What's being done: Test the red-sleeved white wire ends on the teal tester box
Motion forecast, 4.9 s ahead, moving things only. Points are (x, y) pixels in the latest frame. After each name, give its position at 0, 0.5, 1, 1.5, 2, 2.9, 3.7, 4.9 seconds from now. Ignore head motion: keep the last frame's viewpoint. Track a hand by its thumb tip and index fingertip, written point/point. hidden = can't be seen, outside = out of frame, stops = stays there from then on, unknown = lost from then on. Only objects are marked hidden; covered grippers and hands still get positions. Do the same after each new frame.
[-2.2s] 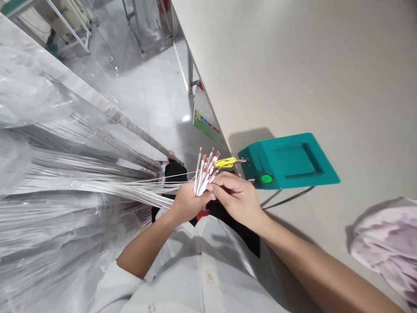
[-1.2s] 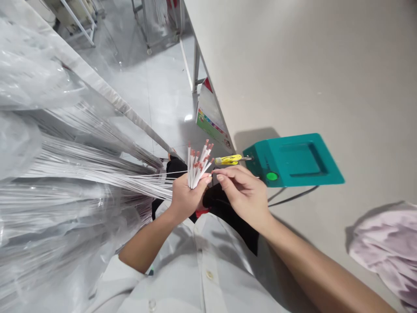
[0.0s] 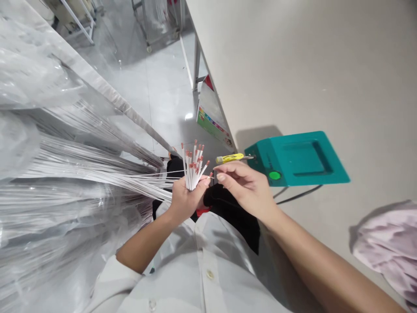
bundle of white wires with red-sleeved ends: (193, 170) (193, 170) (191, 170) (202, 173) (208, 178) (185, 173) (185, 169) (187, 173)
left hand: (209, 180)/(210, 181) (209, 178)/(209, 183) (208, 179)/(210, 185) (211, 184)/(212, 185) (212, 188)/(205, 194) (203, 182)/(204, 188) (205, 180)/(205, 189) (204, 181)/(208, 187)
right hand: (218, 176)/(216, 174) (219, 176)/(219, 185) (217, 175)/(217, 183) (218, 181)/(210, 179) (226, 172)/(221, 174) (206, 177)/(204, 180) (204, 181)/(201, 181) (214, 180)/(208, 183)

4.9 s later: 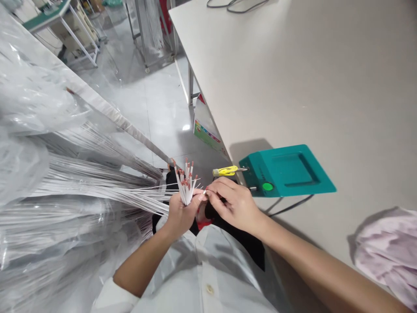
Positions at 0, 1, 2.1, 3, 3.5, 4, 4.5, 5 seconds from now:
bundle of white wires with red-sleeved ends: (186, 187) (195, 184) (204, 167) (191, 176) (195, 184) (197, 185) (200, 186) (195, 186)
left hand: (203, 195)/(207, 200) (204, 194)/(205, 194) (215, 180)/(213, 170) (210, 188)/(206, 172) (208, 200)/(209, 194) (210, 196)/(212, 204) (208, 196)/(212, 191) (204, 195)/(207, 192)
right hand: (212, 193)/(206, 196) (222, 189)/(219, 187) (237, 170)/(231, 168) (218, 191)/(210, 186) (215, 195)/(208, 189) (212, 191)/(214, 203) (206, 200)/(204, 208) (211, 195)/(209, 195)

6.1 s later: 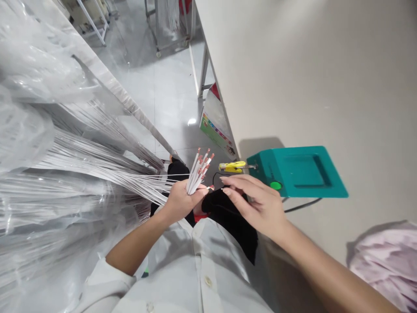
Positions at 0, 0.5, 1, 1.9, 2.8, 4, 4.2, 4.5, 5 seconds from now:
bundle of white wires with red-sleeved ends: (197, 173) (193, 177) (187, 175) (197, 180) (203, 160) (202, 161) (197, 163) (201, 172) (189, 172)
left hand: (205, 190)/(206, 194) (210, 196)/(207, 199) (208, 189)/(208, 191) (210, 189)/(210, 193) (218, 173)/(216, 161) (215, 174)/(211, 161) (216, 177)/(211, 163) (219, 188)/(216, 171) (204, 181)/(202, 173)
right hand: (228, 190)/(221, 183) (213, 195)/(211, 197) (212, 185)/(208, 187) (219, 187)/(211, 188) (252, 166)/(241, 161) (232, 173)/(232, 155) (235, 178)/(228, 169) (222, 186)/(219, 183) (235, 180)/(231, 174)

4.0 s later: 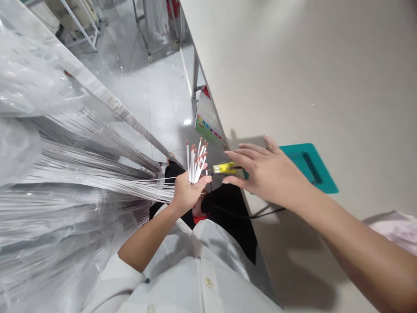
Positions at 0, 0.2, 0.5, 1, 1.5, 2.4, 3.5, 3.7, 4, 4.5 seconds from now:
bundle of white wires with red-sleeved ends: (196, 164) (191, 167) (196, 176) (184, 176) (210, 179) (195, 171) (186, 168) (191, 173) (196, 177) (180, 173)
left hand: (209, 177)/(205, 164) (210, 181)/(205, 166) (213, 191)/(210, 174) (199, 185)/(197, 176) (217, 195)/(215, 197) (207, 185)/(209, 184) (201, 184)/(199, 188) (205, 190)/(203, 196) (205, 197)/(205, 203) (203, 191)/(200, 194)
right hand: (226, 175)/(225, 158) (228, 181)/(221, 172) (215, 190)/(212, 187) (228, 183)/(224, 177) (216, 187)/(216, 195) (218, 187)/(214, 183) (218, 193)/(212, 192) (222, 186)/(213, 182) (212, 193)/(207, 198) (203, 188)/(202, 190)

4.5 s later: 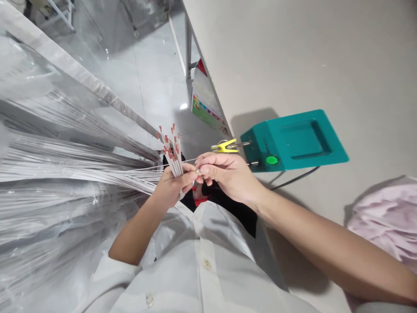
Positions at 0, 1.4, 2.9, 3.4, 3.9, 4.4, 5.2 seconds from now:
bundle of white wires with red-sleeved ends: (174, 156) (186, 163) (181, 166) (186, 160) (194, 144) (200, 144) (189, 149)
left hand: (199, 173)/(197, 177) (202, 175)/(205, 182) (198, 173)/(200, 174) (200, 170)/(201, 167) (211, 155)/(207, 143) (214, 157)/(212, 151) (205, 162)/(200, 149)
right hand: (199, 170)/(199, 172) (209, 173)/(203, 174) (212, 172)/(209, 174) (221, 167)/(218, 163) (236, 145)/(230, 148) (236, 146)/(234, 150) (223, 158)/(222, 136)

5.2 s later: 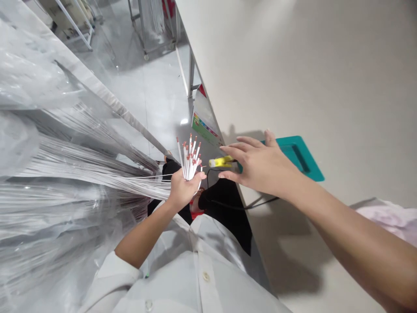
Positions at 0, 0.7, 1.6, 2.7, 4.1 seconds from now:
bundle of white wires with red-sleeved ends: (190, 161) (190, 189) (204, 182) (192, 174) (185, 178)
left hand: (204, 174)/(200, 161) (207, 204)/(211, 198) (208, 197)/(207, 204) (202, 184)/(205, 184) (201, 188)/(202, 198)
right hand: (220, 171)/(220, 151) (208, 196)/(204, 200) (208, 193)/(204, 191) (198, 194)/(193, 194) (204, 184)/(203, 188)

